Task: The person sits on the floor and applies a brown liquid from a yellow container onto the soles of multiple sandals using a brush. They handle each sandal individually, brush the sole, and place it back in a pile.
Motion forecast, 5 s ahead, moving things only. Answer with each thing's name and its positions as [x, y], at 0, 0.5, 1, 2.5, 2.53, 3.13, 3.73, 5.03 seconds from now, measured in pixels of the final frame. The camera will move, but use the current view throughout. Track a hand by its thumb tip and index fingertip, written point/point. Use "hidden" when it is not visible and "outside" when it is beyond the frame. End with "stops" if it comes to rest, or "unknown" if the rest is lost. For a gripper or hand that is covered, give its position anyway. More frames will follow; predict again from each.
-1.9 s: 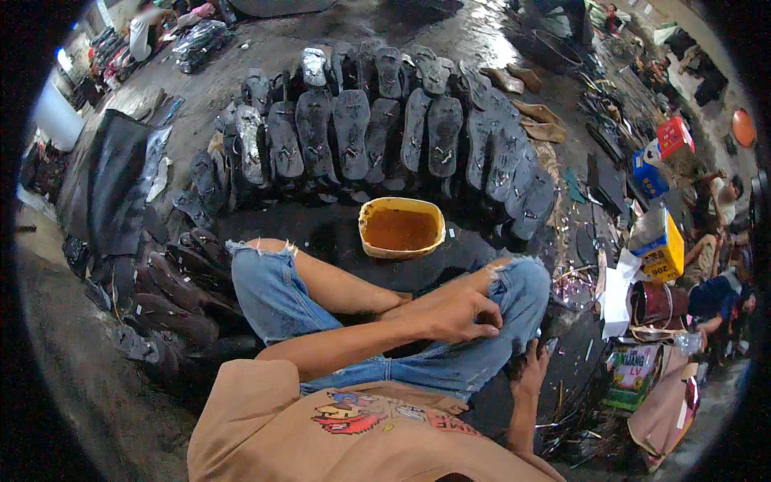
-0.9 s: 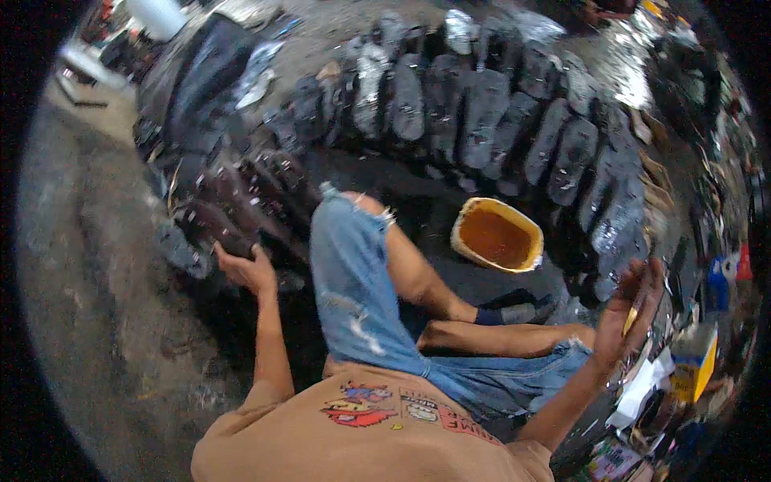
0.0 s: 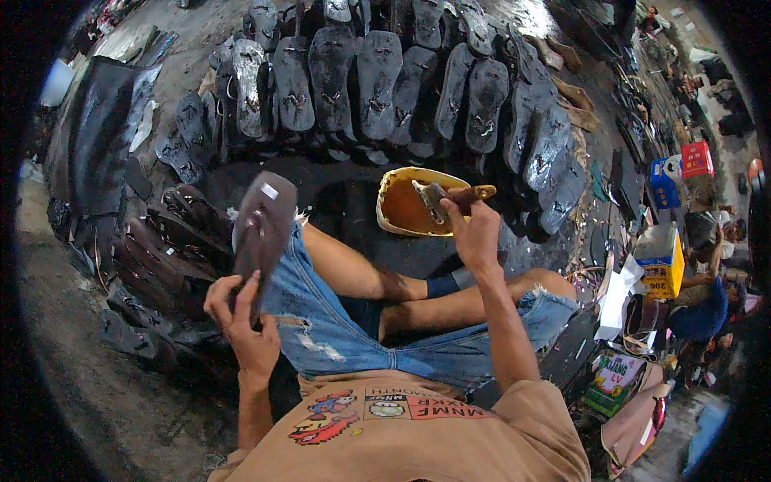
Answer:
wooden-handled brush with yellow tip: [455, 199] [509, 203] [509, 184] [404, 314] [395, 342] [523, 184] [554, 178] [454, 195]
brown flip-flop with black sole: [263, 235] [275, 240] [349, 210] [408, 197] [407, 195] [417, 199] outside hidden
left hand: [255, 315]/[248, 273] [279, 292]/[275, 269] [303, 237]/[337, 217] [373, 207]/[390, 181] [369, 206]/[386, 178] [360, 201]/[392, 185] outside [161, 274]/[137, 277]
right hand: [448, 202]/[454, 194] [499, 203]/[502, 207] [521, 185]/[511, 176] [412, 264]/[427, 239] [403, 299]/[419, 269] [463, 209]/[473, 196] [527, 166]/[532, 166] [448, 200]/[458, 195]

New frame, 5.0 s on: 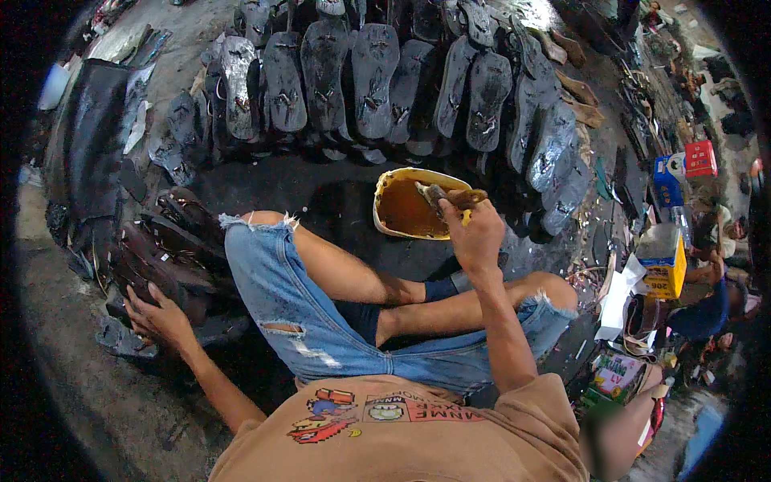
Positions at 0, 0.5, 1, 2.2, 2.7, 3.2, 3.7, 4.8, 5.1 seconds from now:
wooden-handled brush with yellow tip: [454, 199] [492, 226] [550, 207] [382, 322] [497, 233] [533, 190] [554, 199] [462, 204] [505, 199]
brown flip-flop with black sole: [145, 275] [108, 264] [275, 215] [395, 206] [404, 207] [432, 214] outside outside outside
brown flip-flop with black sole: [124, 339] [124, 339] [124, 339] [124, 339] [124, 339] [124, 339] [124, 339] [124, 329] [165, 295]
left hand: [157, 280]/[133, 283] [137, 284]/[129, 283] [275, 277]/[272, 238] [338, 224]/[364, 196] [344, 207]/[369, 186] [371, 216]/[397, 191] outside [135, 322]/[112, 332] [181, 307]/[155, 286]
right hand: [449, 205]/[459, 200] [498, 218]/[502, 222] [559, 206]/[550, 193] [382, 307]/[381, 287] [421, 280]/[434, 252] [470, 216]/[487, 206] [525, 193]/[531, 189] [452, 209]/[461, 200] [489, 202]/[494, 199]

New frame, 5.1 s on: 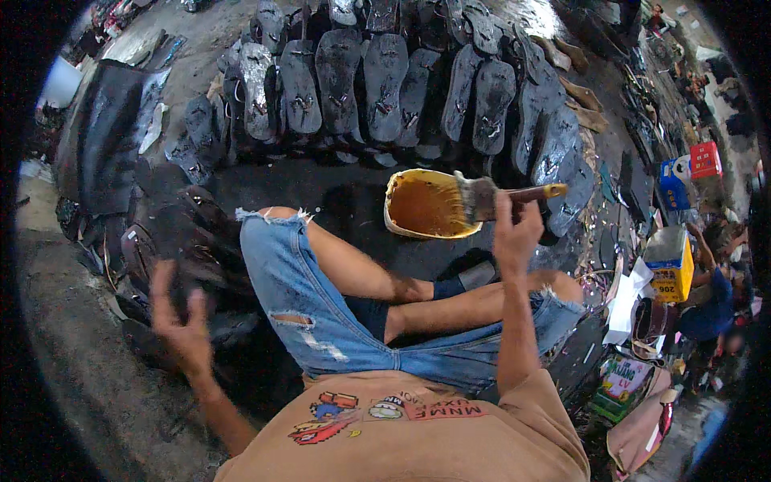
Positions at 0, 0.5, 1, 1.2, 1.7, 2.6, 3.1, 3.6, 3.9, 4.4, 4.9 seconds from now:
wooden-handled brush with yellow tip: [508, 196] [483, 230] [512, 207] [521, 181] [494, 198] [393, 335] [454, 273] [558, 208] [565, 212] [554, 210] [457, 205]
brown flip-flop with black sole: [178, 283] [281, 245] [288, 211] [349, 221] [391, 238] [423, 189] [428, 173] [406, 0] [511, 26] [459, 12] [459, 12]
brown flip-flop with black sole: [140, 259] [140, 259] [140, 259] [140, 259] [140, 259] [140, 259] [140, 259] [140, 259] [140, 259] [140, 259] [154, 265]
left hand: [193, 296]/[169, 274] [256, 276]/[252, 252] [291, 263]/[285, 236] [298, 247]/[333, 230] [342, 276]/[362, 255] [379, 204]/[393, 176] [374, 192]/[400, 170] [393, 3]/outside [484, 18]/[487, 22] [304, 101]/[285, 60] [181, 309]/[157, 304]
right hand: [494, 200]/[499, 197] [493, 222]/[493, 225] [525, 208]/[526, 198] [479, 196]/[489, 184] [449, 224]/[460, 206] [398, 305]/[405, 280] [438, 265]/[454, 248] [521, 210]/[525, 208] [542, 199]/[542, 200] [553, 204]/[537, 208] [449, 210]/[459, 205]

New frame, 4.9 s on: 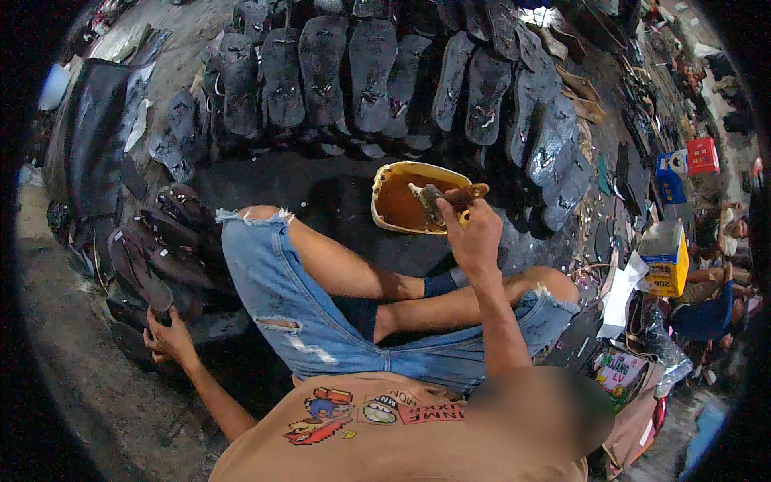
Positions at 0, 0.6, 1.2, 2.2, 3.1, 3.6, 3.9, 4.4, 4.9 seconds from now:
wooden-handled brush with yellow tip: [449, 200] [502, 204] [517, 197] [481, 201] [436, 290] [497, 208] [557, 202] [533, 208] [537, 194]
brown flip-flop with black sole: [141, 268] [109, 241] [256, 236] [375, 256] [386, 169] [399, 169] outside outside outside
left hand: [170, 310]/[146, 306] [133, 279]/[121, 278] [264, 278]/[257, 243] [326, 274]/[372, 270] [358, 204]/[376, 173] [359, 193]/[377, 162] outside outside [169, 221]/[144, 224]
right hand: [441, 206]/[451, 200] [494, 204]/[502, 209] [542, 197]/[530, 192] [478, 196]/[496, 178] [412, 288]/[427, 265] [416, 240]/[429, 222] [511, 202]/[516, 193] [505, 199]/[507, 206] [527, 187]/[529, 185]

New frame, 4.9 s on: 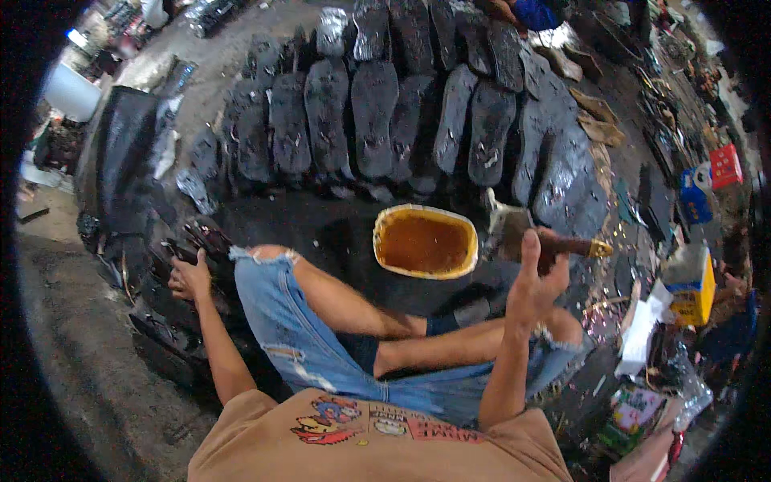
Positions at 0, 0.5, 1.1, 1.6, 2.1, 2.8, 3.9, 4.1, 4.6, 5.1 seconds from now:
wooden-handled brush with yellow tip: [540, 241] [448, 248] [491, 266] [535, 234] [450, 302] [473, 258] [543, 250] [546, 251] [568, 247] [453, 249]
brown flip-flop with black sole: [178, 259] [169, 280] [304, 313] [318, 306] [386, 322] [416, 293] [263, 18] [314, 25] [305, 40] [305, 40]
left hand: [194, 247]/[171, 247] [163, 275]/[155, 275] [302, 340]/[293, 320] [304, 308]/[326, 288] [314, 305]/[352, 299] [355, 279]/[381, 250] [240, 28]/[252, 25] [295, 43]/[303, 46] [130, 263]/[120, 260] [252, 291]/[220, 296]
right hand: [528, 235]/[533, 230] [458, 246]/[467, 240] [498, 257]/[506, 261] [522, 244]/[539, 225] [418, 295]/[427, 287] [370, 341]/[377, 320] [513, 241]/[519, 238] [517, 242]/[522, 240] [564, 236]/[564, 235] [454, 251]/[466, 246]

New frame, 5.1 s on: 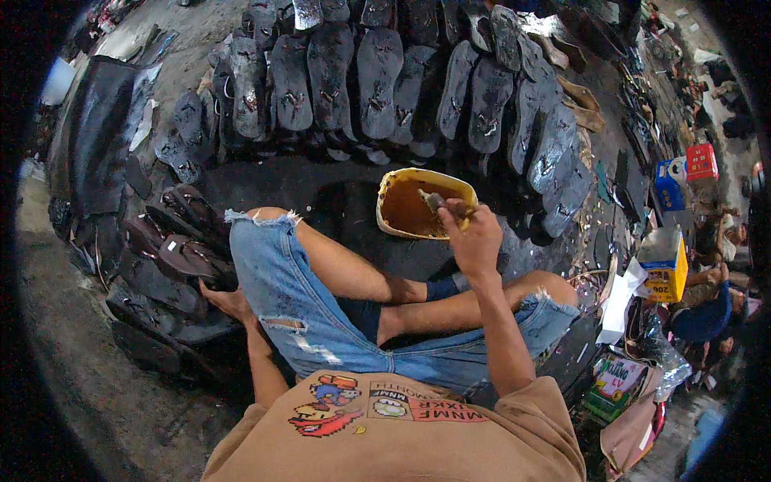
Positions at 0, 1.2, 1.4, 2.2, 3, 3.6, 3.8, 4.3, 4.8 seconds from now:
wooden-handled brush with yellow tip: [448, 210] [507, 187] [458, 158] [366, 354] [416, 302] [588, 198] [548, 193] [552, 203] [544, 196]
brown flip-flop with black sole: [195, 260] [370, 230] [383, 257] [391, 212] [393, 172] [270, 103] outside [275, 23] [275, 23]
left hand: [235, 270]/[201, 278] [317, 251]/[356, 241] [335, 264]/[373, 262] [358, 254]/[373, 217] [356, 208]/[387, 193] [231, 109]/[257, 86] outside [247, 36]/[250, 41] [181, 244]/[166, 252]
right hand: [449, 212]/[460, 206] [478, 200]/[480, 183] [429, 181]/[450, 167] [375, 319]/[366, 299] [406, 293]/[419, 273] [554, 174]/[555, 176] [522, 176]/[522, 179] [527, 188]/[531, 190] [538, 188]/[545, 185]

